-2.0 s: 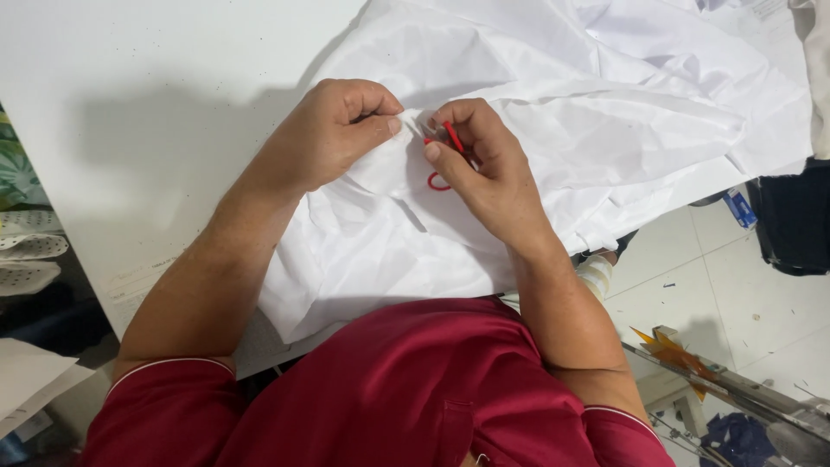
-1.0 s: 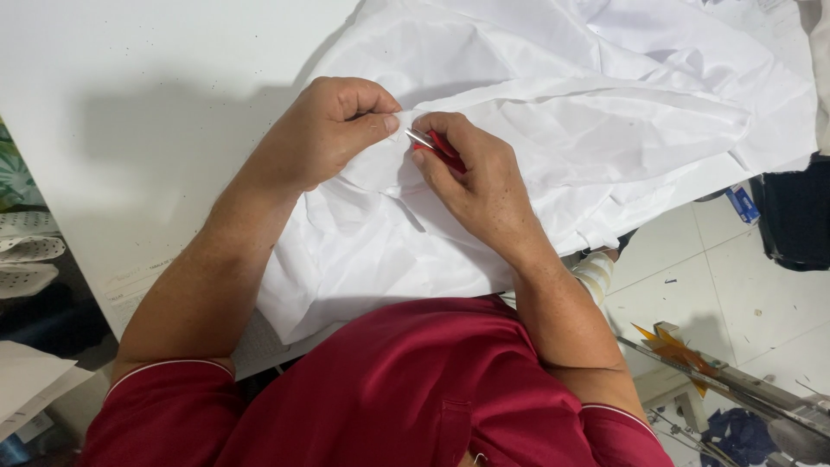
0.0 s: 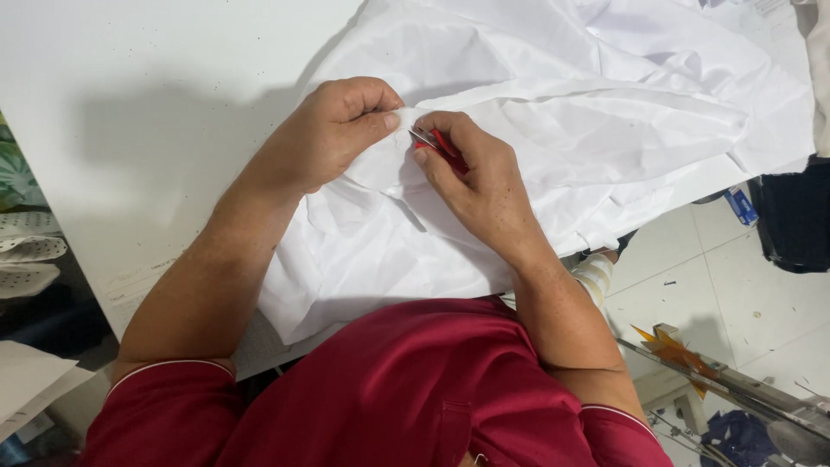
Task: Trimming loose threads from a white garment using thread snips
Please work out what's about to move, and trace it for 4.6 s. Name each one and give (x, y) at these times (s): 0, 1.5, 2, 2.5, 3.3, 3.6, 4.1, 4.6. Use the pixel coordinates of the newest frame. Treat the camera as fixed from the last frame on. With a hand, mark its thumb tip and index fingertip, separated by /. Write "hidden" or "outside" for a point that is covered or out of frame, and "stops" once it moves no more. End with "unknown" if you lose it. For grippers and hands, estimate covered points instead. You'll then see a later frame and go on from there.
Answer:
white garment: (520, 149) (525, 148) (523, 150) (524, 149) (521, 147) (515, 151) (534, 139) (529, 142)
red thread snips: (441, 149) (447, 148) (440, 148) (435, 148) (446, 162) (495, 131) hidden hidden
left hand: (396, 116)/(393, 138) (398, 118)/(402, 138) (406, 124)/(401, 145) (406, 127)/(401, 151) (406, 122)/(409, 142) (401, 119)/(394, 142) (406, 148)/(415, 154) (391, 137)/(403, 134)
right hand: (423, 152)/(417, 136) (427, 151)/(422, 135) (421, 156)/(428, 125) (423, 159)/(429, 122) (427, 150)/(421, 146) (464, 118)/(460, 123) outside (535, 16)/outside

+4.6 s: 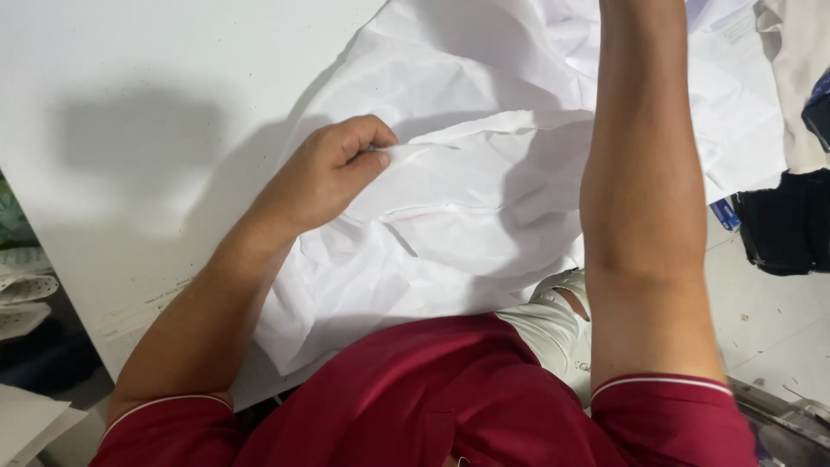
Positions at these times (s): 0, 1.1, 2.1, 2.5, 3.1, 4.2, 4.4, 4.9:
right hand: (509, 57)/(523, 34) (426, 182)/(417, 159) (419, 182)/(414, 155) (412, 181)/(411, 151) (418, 180)/(419, 149) stops

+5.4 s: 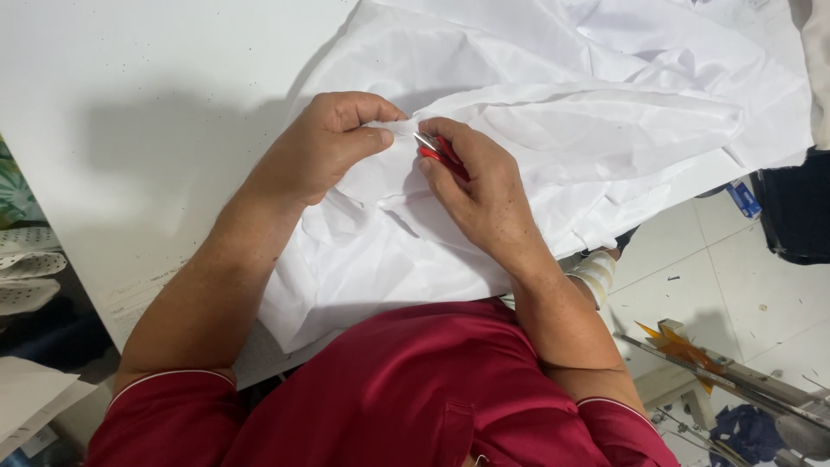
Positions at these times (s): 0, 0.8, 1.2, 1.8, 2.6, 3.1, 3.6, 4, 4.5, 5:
left hand: (386, 138)/(406, 125) (390, 142)/(405, 134) (399, 148)/(412, 138) (401, 147)/(414, 138) (406, 147)/(411, 155) (396, 138)/(407, 127) (398, 138)/(409, 124) (392, 147)/(411, 131) (393, 140)/(406, 121) (393, 144)/(408, 123)

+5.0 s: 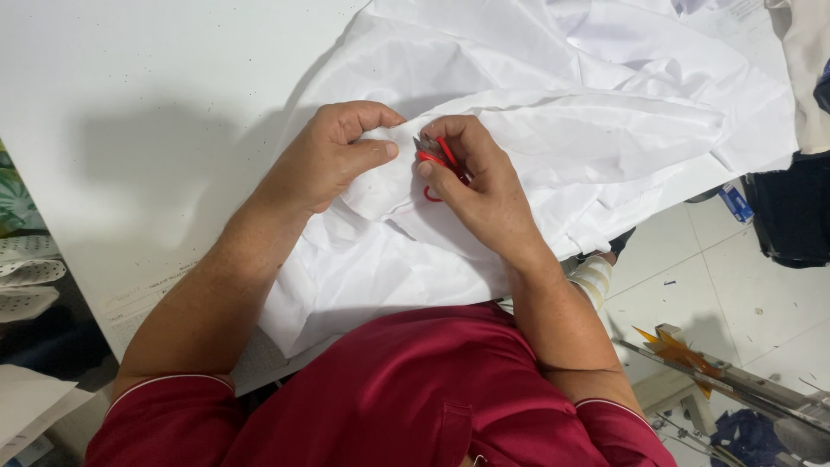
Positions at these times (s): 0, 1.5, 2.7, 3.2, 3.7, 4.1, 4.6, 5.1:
red thread snips: (437, 160) (444, 158) (444, 153) (438, 153) (459, 177) (473, 161) (521, 105) (591, 20)
left hand: (392, 149)/(406, 130) (390, 148)/(406, 121) (401, 154)/(423, 127) (399, 153)/(423, 133) (409, 157)/(425, 131) (407, 154)/(419, 126) (386, 137)/(396, 129) (406, 157)/(415, 139)
right hand: (424, 165)/(426, 136) (430, 165)/(433, 134) (426, 165)/(437, 124) (441, 160)/(435, 124) (425, 162)/(436, 153) (442, 147)/(439, 147) unknown

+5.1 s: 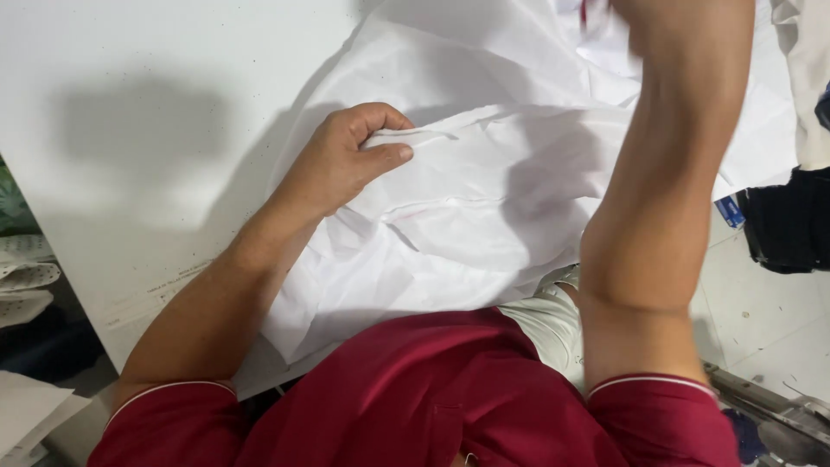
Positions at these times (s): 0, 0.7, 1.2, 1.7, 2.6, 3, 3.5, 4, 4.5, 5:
red thread snips: (584, 13) (504, 130) (516, 111) (456, 167) (449, 163) stops
right hand: (501, 96)/(517, 58) (461, 140)/(469, 136) (470, 117)/(482, 104) (443, 173)/(440, 153) (436, 171)/(431, 147) (431, 169)/(426, 146) (427, 175)/(428, 145) (438, 170)/(440, 145) stops

